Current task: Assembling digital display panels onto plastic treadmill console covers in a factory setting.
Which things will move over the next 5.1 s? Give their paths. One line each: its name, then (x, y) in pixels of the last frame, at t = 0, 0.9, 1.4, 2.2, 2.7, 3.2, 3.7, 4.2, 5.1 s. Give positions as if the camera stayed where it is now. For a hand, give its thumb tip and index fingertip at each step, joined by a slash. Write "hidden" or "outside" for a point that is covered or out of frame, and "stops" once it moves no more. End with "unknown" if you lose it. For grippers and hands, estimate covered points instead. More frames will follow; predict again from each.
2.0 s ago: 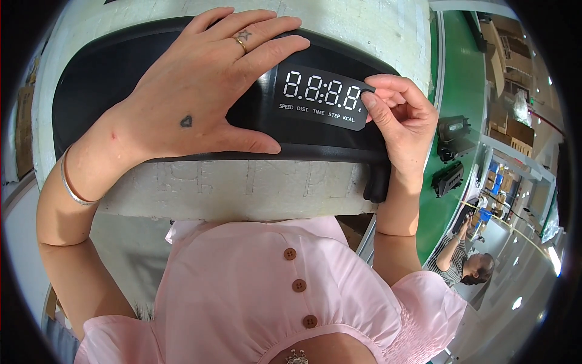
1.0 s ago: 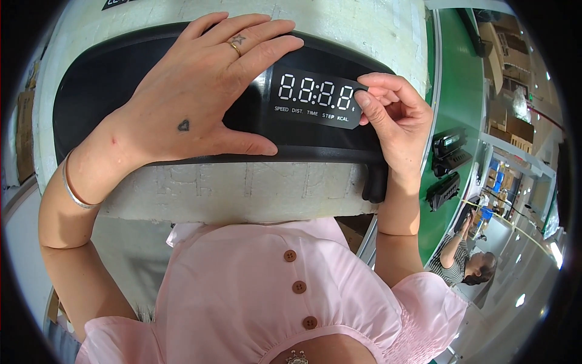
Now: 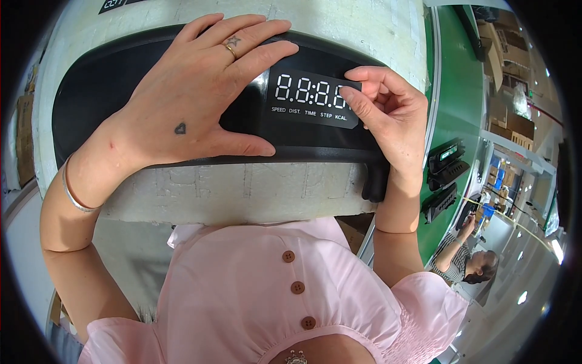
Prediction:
black plastic console cover: hidden (231, 101) (225, 98) (229, 104) (226, 106) (232, 102) (228, 104) (237, 96) (256, 104)
black digit display sticker: (315, 98) (315, 100) (312, 100) (325, 111) (316, 104) (317, 104) (317, 104) (321, 97) (318, 102)
right hand: (340, 93)/(346, 77) (343, 96)/(349, 81) (346, 114)/(349, 111) (357, 107)/(362, 94) (351, 100)/(354, 88) unknown

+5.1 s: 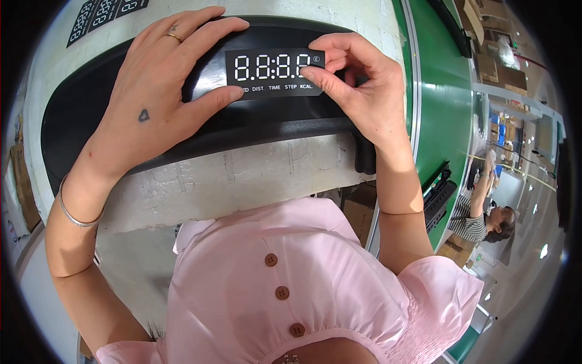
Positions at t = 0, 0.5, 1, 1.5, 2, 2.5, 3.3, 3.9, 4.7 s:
black plastic console cover: (209, 89) (208, 93) (206, 97) (208, 96) (213, 87) (206, 93) (206, 85) (190, 94) (513, 70)
black digit display sticker: (276, 73) (268, 77) (267, 78) (266, 78) (271, 72) (265, 77) (264, 82) (261, 80) hidden
left hand: (218, 84)/(248, 22) (212, 89)/(241, 26) (213, 89)/(242, 29) (211, 88)/(238, 27) (207, 87)/(234, 26) (204, 90)/(231, 29) (214, 94)/(232, 28) (208, 81)/(231, 30) (265, 147)/(332, 88)
right hand: (306, 72)/(313, 48) (300, 75)/(309, 50) (300, 76)/(308, 57) (299, 78)/(306, 58) (304, 64)/outside (308, 34)/outside (230, 73)/(251, 18) (253, 115)/(256, 20) (515, 81)/(500, 83)

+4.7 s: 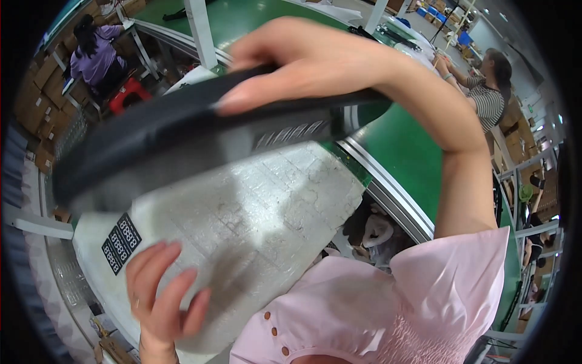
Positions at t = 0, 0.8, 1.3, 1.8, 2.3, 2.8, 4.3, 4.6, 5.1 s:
black plastic console cover: (214, 132) (410, 127) (421, 117) (421, 117) (421, 117) (421, 117) hidden hidden hidden
black plastic console cover: hidden (318, 54) (281, 47) (206, 232) (204, 264) (201, 268) stops
clear sheet of display stickers: (121, 243) (121, 243) (121, 243) (121, 243) (121, 243) (126, 250) (158, 238) (153, 235) (143, 223)
black digit display sticker: (113, 255) (113, 255) (113, 255) (113, 255) (113, 255) (117, 265) (138, 242) (133, 235) (122, 224)
left hand: (201, 288)/(187, 270) (295, 87)/(296, 74) (182, 91)/(178, 75) (112, 311)/(113, 300) (140, 310)/(136, 305) (127, 250)/(95, 248) (118, 223)/(113, 213) (119, 231)/(106, 210) (104, 223)/(102, 213)
right hand: (227, 125)/(260, 100) (416, 151)/(427, 149) (394, 103)/(409, 89) (280, 144)/(287, 127) (264, 112)/(275, 104) (211, 166)/(194, 150) (121, 220)/(109, 211) (119, 208)/(117, 203) (120, 219)/(110, 208)

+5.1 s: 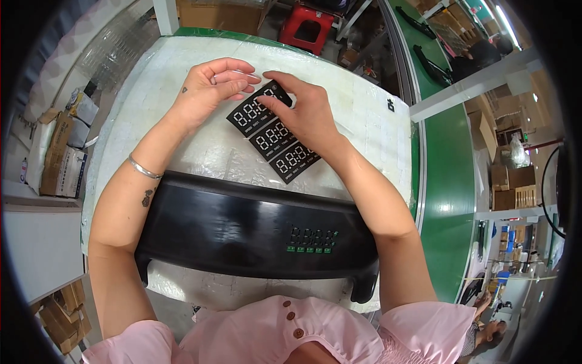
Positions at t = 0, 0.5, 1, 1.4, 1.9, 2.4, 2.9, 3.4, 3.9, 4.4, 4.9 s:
black plastic console cover: (257, 229) (257, 229) (257, 229) (283, 222) (293, 245) (271, 238) (247, 235) (246, 233) stops
black digit display sticker: (258, 108) (258, 121) (391, 183) (402, 183) (370, 180) (328, 226) (317, 234) stops
left hand: (246, 81)/(253, 70) (228, 80)/(238, 66) (299, 199)/(321, 165) (344, 294)/(377, 255) (327, 310)/(350, 300) (264, 275)/(274, 216) (270, 281)/(277, 205) (290, 274)/(287, 200) (294, 273)/(283, 201) (286, 276)/(291, 203) (289, 277)/(291, 203)
right hand: (261, 102)/(267, 81) (289, 104)/(291, 98) (407, 196)/(415, 184) (420, 203)/(429, 191) (392, 198)/(401, 186) (358, 233)/(364, 214) (346, 236)/(349, 222) stops

